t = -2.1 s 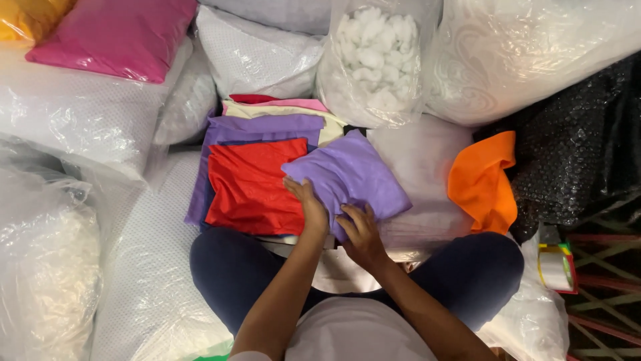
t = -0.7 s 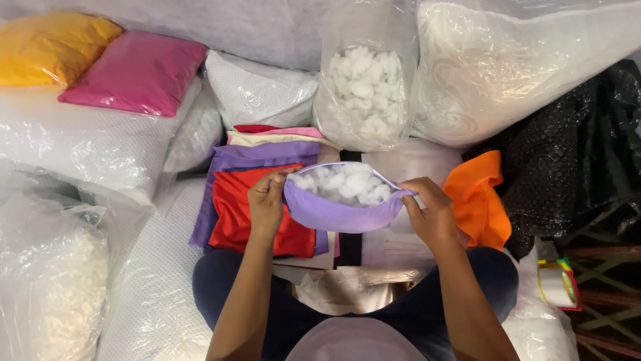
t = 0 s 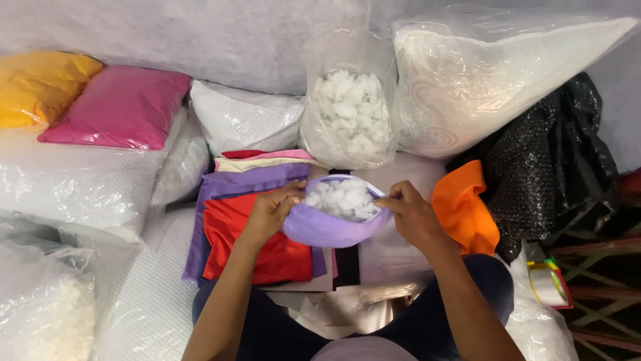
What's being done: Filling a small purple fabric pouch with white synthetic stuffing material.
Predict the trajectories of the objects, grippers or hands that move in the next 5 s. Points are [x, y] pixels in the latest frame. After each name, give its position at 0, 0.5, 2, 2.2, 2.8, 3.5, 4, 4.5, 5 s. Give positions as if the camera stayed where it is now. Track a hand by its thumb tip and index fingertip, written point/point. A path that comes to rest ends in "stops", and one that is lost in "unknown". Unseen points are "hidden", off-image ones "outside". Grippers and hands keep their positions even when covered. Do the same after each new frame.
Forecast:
small lavender fabric pouch: [335, 214] [339, 206] [340, 198] [342, 200] [337, 201] [334, 193] [328, 201] stops
tuft of white stuffing: hidden hidden hidden hidden hidden [382, 116] [340, 168] [322, 189] [322, 182]
left hand: [300, 197]/[306, 198] [299, 200]/[305, 192] [304, 196]/[306, 194] [304, 197]/[306, 194] [304, 196]/[307, 194] [297, 186]/[305, 181] [290, 184]/[296, 173] [288, 183]/[296, 173] [291, 186]/[302, 177]
right hand: [396, 204]/[380, 204] [400, 192]/[384, 188] [365, 135]/[363, 128] [370, 123]/[374, 116] [367, 160]/[367, 146] [375, 125]/[381, 112] [336, 183]/[341, 159] [338, 190]/[327, 183] [323, 190]/[318, 183]

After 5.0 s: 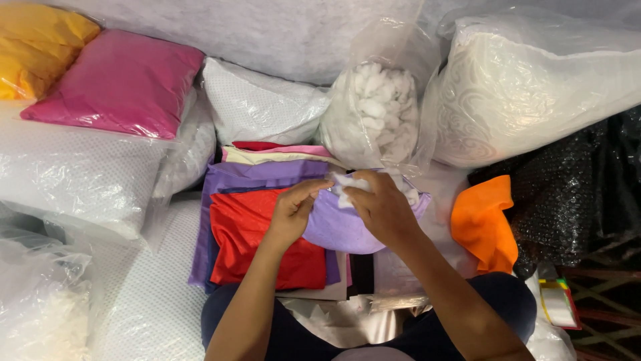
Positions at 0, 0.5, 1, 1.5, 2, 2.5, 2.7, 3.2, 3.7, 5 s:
left hand: [316, 193]/[330, 184] [315, 196]/[328, 184] [328, 202]/[329, 190] [323, 200]/[324, 191] [317, 192]/[331, 190] [311, 192]/[331, 204] [311, 194]/[331, 205] [307, 193]/[326, 185] [330, 205]/[336, 194] [342, 231]/[345, 208]
right hand: [351, 199]/[345, 191] [361, 193]/[359, 186] [350, 211]/[339, 198] [361, 188]/[358, 191] [377, 193]/[382, 179] [357, 205]/[354, 205] [338, 209]/[337, 189] [398, 201]/[407, 185] [412, 208]/[413, 206] [391, 228]/[388, 207]

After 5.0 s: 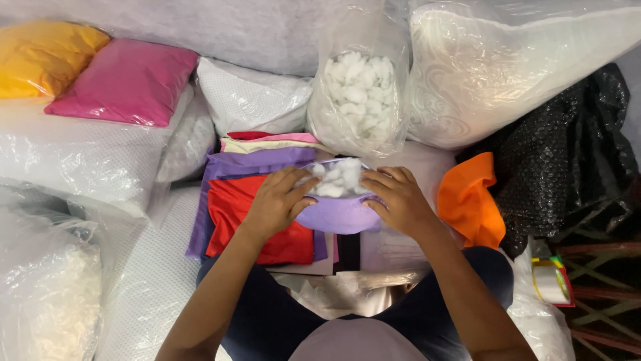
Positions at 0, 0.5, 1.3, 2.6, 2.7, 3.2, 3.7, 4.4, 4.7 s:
small lavender fabric pouch: [339, 201] [343, 190] [345, 186] [338, 208] [337, 209] [338, 206] [335, 203] [338, 192] [343, 189]
left hand: [317, 201]/[319, 181] [320, 209]/[322, 195] [338, 168]/[350, 142] [307, 203]/[302, 188] [311, 200]/[299, 174] [294, 203]/[294, 181] [303, 197]/[298, 187] [313, 223]/[296, 170] [314, 205]/[312, 177]
right hand: [366, 201]/[360, 182] [371, 206]/[360, 185] [377, 173]/[379, 161] [376, 223]/[373, 202] [372, 221]/[373, 198] [383, 206]/[385, 194] [381, 206]/[384, 206] [386, 198]/[389, 197] [398, 181]/[395, 178]

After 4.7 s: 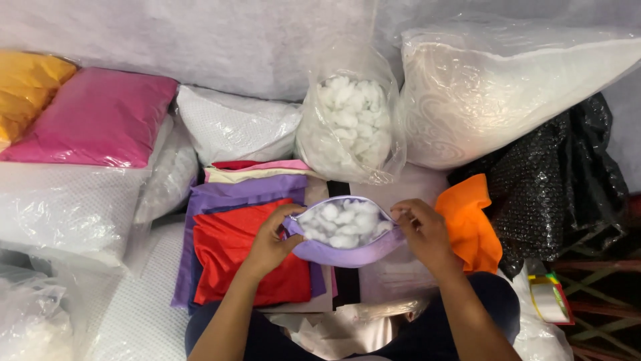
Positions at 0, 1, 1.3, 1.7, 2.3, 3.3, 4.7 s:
small lavender fabric pouch: [343, 232] [346, 214] [347, 210] stops
tuft of white stuffing: hidden [348, 124] [357, 111] [351, 194] [338, 261] [370, 254] [420, 243]
left hand: [307, 240]/[304, 211] [312, 224]/[306, 192] [313, 215]/[295, 179] [309, 221]/[292, 188] [343, 281]/[340, 279] [288, 357]/[280, 324] [334, 269]/[339, 262]
right hand: [397, 212]/[394, 208] [357, 131]/[357, 126] [373, 122]/[373, 114] [371, 196]/[369, 192] [361, 262]/[354, 260] [389, 266]/[389, 257] [421, 250]/[420, 228]

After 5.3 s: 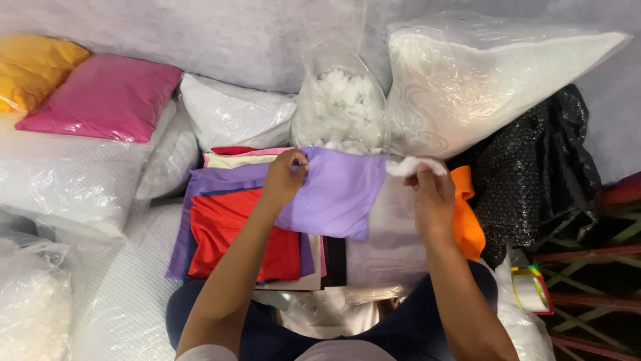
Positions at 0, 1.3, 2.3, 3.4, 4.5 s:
small lavender fabric pouch: [333, 192] [317, 213] [310, 217] [320, 216] [320, 214]
left hand: [307, 170]/[306, 164] [309, 213]/[276, 209] [294, 219]/[267, 214] [281, 236]/[290, 218] [287, 222]/[285, 212]
right hand: [424, 163]/[417, 166] [343, 206]/[345, 194] [330, 204]/[329, 200] [345, 221]/[353, 202] [359, 232]/[357, 206]

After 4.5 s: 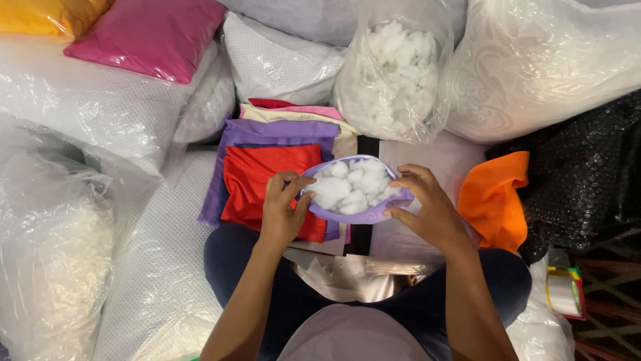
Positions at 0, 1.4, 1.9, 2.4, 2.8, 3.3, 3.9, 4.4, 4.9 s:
small lavender fabric pouch: [354, 191] [352, 191] [356, 193] [358, 191] [357, 184] [373, 135] [375, 129] stops
large clump of white stuffing: hidden hidden hidden hidden hidden hidden [394, 52] [401, 42] [419, 44]
left hand: [314, 193]/[314, 182] [359, 219]/[355, 207] [344, 212]/[340, 200] [337, 201]/[335, 187] [324, 170]/[326, 163] [335, 128]/[332, 111] [331, 130]/[326, 111] [341, 124]/[331, 95] [345, 124]/[337, 91]
right hand: [388, 214]/[391, 185] [378, 217]/[375, 192] [390, 212]/[393, 203] [394, 205]/[393, 200] [396, 183]/[397, 179] [429, 105]/[432, 93] [402, 68]/[410, 49] [411, 45]/[415, 40] [423, 49]/[432, 41]

